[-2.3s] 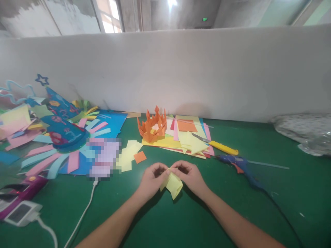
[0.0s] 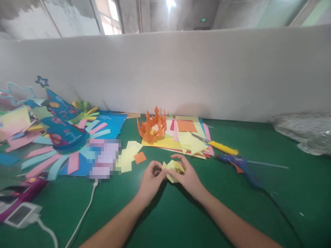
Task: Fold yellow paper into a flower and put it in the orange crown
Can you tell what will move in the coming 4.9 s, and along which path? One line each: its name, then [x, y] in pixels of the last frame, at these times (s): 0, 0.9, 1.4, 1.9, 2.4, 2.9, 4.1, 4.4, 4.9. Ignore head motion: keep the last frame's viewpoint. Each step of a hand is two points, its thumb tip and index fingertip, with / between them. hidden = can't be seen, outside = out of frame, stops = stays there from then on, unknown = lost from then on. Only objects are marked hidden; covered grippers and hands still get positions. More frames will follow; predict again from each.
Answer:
folded yellow paper: [173, 171] [173, 171] [171, 171] [172, 171] [171, 171] [171, 171] [170, 173] [171, 170] [166, 162]
left hand: [169, 167]/[163, 169] [166, 164]/[166, 168] [163, 163]/[163, 163] [163, 164]/[162, 164] [163, 164]/[162, 164] [163, 163]/[161, 164] [162, 163]/[160, 166] [157, 157]/[159, 158] [162, 163]/[162, 160]

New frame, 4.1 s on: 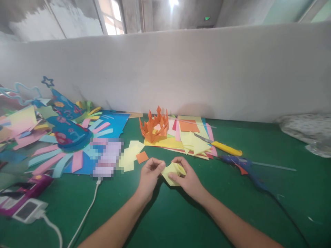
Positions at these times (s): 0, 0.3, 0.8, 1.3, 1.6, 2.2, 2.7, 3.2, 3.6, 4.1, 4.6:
folded yellow paper: [173, 173] [173, 170] [168, 162] [166, 160] [166, 160] [166, 160] [171, 168] [170, 168] [169, 171] [170, 171] [172, 174]
left hand: [165, 163]/[162, 165] [159, 157]/[161, 158] [164, 162]/[165, 160] [168, 167]/[163, 156] [169, 167]/[164, 155] [166, 166]/[162, 155] [167, 173]/[169, 161] [165, 165]/[165, 163] [166, 167]/[166, 164] [165, 167]/[168, 162] [169, 170]/[172, 166]
right hand: [169, 174]/[174, 164] [170, 171]/[175, 161] [170, 169]/[175, 159] [170, 170]/[175, 159] [171, 169]/[176, 160] [171, 168]/[176, 160] [176, 170]/[177, 154] [177, 168]/[175, 163] [175, 172]/[171, 166] [176, 170]/[170, 167] [173, 166]/[174, 168]

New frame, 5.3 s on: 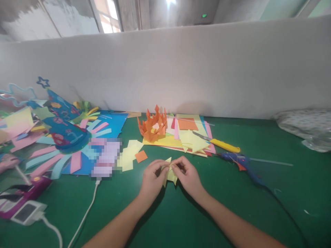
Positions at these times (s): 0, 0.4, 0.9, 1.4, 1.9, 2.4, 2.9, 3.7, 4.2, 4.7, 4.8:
left hand: [168, 167]/[171, 166] [166, 167]/[171, 166] [169, 169]/[171, 166] [167, 169]/[162, 163] [169, 171]/[166, 161] [164, 172]/[167, 162] [164, 170]/[167, 167] [161, 169]/[170, 173] [166, 168]/[161, 166] [167, 173]/[164, 167] [167, 173]/[164, 167]
right hand: [172, 164]/[173, 168] [172, 164]/[173, 168] [173, 164]/[174, 168] [172, 169]/[173, 163] [174, 168]/[175, 159] [175, 164]/[173, 167] [174, 170]/[174, 175] [176, 168]/[172, 170] [172, 170]/[169, 166] [172, 168]/[171, 168] [173, 168]/[172, 169]

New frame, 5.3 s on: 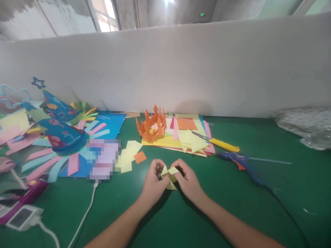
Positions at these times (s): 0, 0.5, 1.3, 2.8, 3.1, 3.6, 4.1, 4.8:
folded yellow paper: [170, 176] [164, 168] [164, 167] [166, 168] [168, 170] [169, 170] [170, 168] [169, 165]
left hand: [168, 176]/[165, 169] [162, 164]/[155, 159] [164, 162]/[164, 163] [166, 169]/[156, 164] [169, 172]/[159, 162] [126, 151]/[117, 142] [155, 168]/[154, 154] [169, 169]/[164, 163]
right hand: [174, 171]/[173, 173] [172, 171]/[174, 162] [175, 171]/[170, 173] [166, 181]/[171, 157] [168, 174]/[169, 160] [171, 171]/[172, 159] [171, 170]/[173, 158] [172, 167]/[174, 159]

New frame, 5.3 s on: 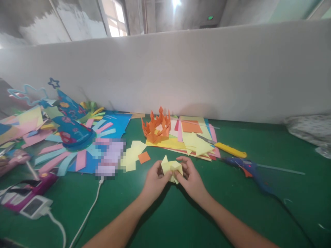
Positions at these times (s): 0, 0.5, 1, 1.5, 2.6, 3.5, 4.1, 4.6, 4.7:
left hand: [173, 170]/[169, 167] [176, 176]/[170, 166] [173, 171]/[168, 167] [172, 171]/[165, 165] [174, 173]/[168, 165] [172, 171]/[166, 165] [169, 169]/[162, 162] stops
right hand: [174, 170]/[177, 160] [174, 169]/[176, 160] [174, 169]/[177, 160] [174, 170]/[178, 161] [174, 173]/[177, 162] [175, 174]/[177, 162] [174, 173]/[174, 164] [175, 167]/[171, 165] [174, 168]/[170, 166]

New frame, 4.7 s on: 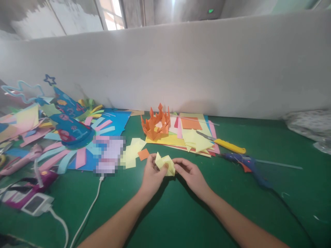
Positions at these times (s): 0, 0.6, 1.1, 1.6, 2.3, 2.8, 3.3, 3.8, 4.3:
folded yellow paper: [166, 165] [168, 164] [168, 168] [168, 167] [173, 169] [172, 168] [171, 171] [168, 166] [171, 165]
left hand: [170, 163]/[161, 158] [171, 165]/[163, 159] [170, 162]/[167, 164] [165, 159]/[164, 162] [168, 164]/[163, 166] [172, 165]/[169, 168] [170, 164]/[169, 169] [166, 159]/[165, 163] [168, 161]/[167, 164]
right hand: [174, 164]/[171, 163] [173, 164]/[172, 166] [173, 166]/[173, 169] [174, 165]/[177, 173] [177, 164]/[178, 168] [177, 160]/[177, 163] [176, 160]/[175, 165] [175, 161]/[174, 158] [178, 156]/[182, 165]

